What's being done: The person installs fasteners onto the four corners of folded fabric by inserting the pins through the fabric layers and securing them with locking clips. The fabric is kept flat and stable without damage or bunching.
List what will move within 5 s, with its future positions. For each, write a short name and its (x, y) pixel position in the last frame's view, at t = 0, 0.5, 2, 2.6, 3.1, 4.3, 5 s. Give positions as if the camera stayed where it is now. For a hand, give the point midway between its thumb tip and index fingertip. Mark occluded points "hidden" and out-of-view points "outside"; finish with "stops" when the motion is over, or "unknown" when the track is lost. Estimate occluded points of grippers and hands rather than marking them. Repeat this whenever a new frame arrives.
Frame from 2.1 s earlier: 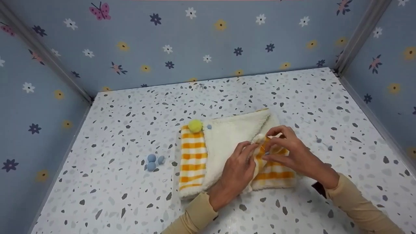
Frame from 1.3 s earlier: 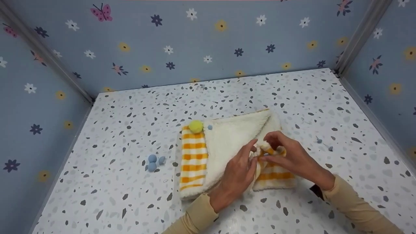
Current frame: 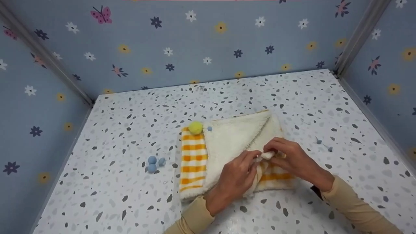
blue round locking clip: (162, 162) (162, 162) (162, 162) (162, 162) (162, 162) (172, 158) (178, 147)
left hand: (254, 155) (243, 155) (164, 147) (156, 155) (157, 158) (167, 154) (176, 143)

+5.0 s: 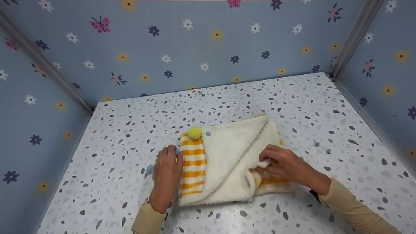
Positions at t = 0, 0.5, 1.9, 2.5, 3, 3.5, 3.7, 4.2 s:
blue round locking clip: (177, 152) (189, 149) (233, 155) (247, 159) (248, 159) (250, 159) stops
left hand: (175, 148) (188, 144) (233, 151) (247, 155) (246, 153) (251, 155) (253, 157) (249, 156)

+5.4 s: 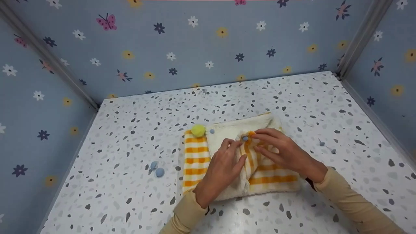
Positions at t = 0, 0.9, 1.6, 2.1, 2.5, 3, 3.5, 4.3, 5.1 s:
blue-headed fastener pin: (245, 138) (227, 125) (220, 123) (218, 126) stops
left hand: (240, 147) (219, 137) (217, 139) (212, 142) (218, 144) (220, 141) (231, 142) (255, 161) (264, 179)
right hand: (251, 142) (231, 128) (222, 123) (219, 123) (216, 124) (217, 124) (227, 129) (250, 135) (259, 142)

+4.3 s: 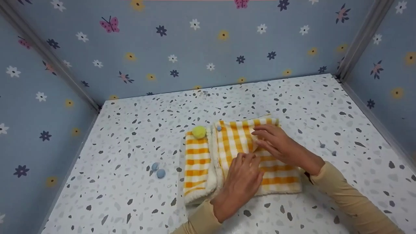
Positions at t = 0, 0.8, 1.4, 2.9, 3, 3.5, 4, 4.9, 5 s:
blue-headed fastener pin: (322, 145) (322, 145) (322, 145) (322, 151) (322, 151) (316, 152) hidden hidden hidden
left hand: (256, 162) (265, 180) (262, 177) (263, 160) (263, 160) (259, 154) (257, 152) (254, 151) (253, 150)
right hand: (251, 137) (260, 143) (278, 143) (313, 149) (313, 150) (310, 150) (303, 146) (277, 142) (274, 143)

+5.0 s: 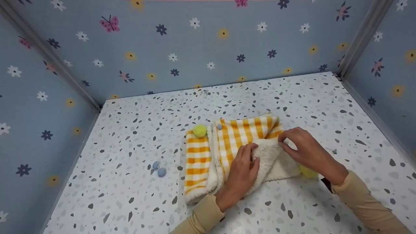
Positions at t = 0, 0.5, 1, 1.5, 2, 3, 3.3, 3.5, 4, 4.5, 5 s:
left hand: (253, 149) (251, 145) (249, 144) (252, 147) (252, 148) (249, 151) (239, 149) (230, 148) (210, 145) (188, 148) (172, 152)
right hand: (274, 141) (264, 146) (260, 153) (259, 153) (258, 150) (256, 150) (257, 151) (258, 152) stops

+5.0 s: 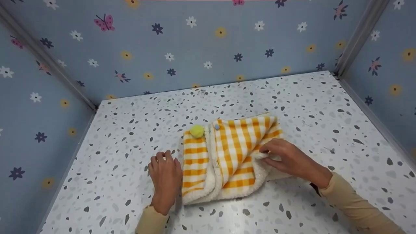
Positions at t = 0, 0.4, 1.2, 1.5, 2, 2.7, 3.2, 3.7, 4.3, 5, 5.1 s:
blue round locking clip: hidden hidden hidden hidden hidden hidden hidden hidden (228, 147) (243, 151) (244, 151)
left hand: (169, 153) (158, 161) (157, 162) (157, 161) (159, 159) (168, 152) (190, 140) (207, 137) (228, 142) (242, 146) (243, 146)

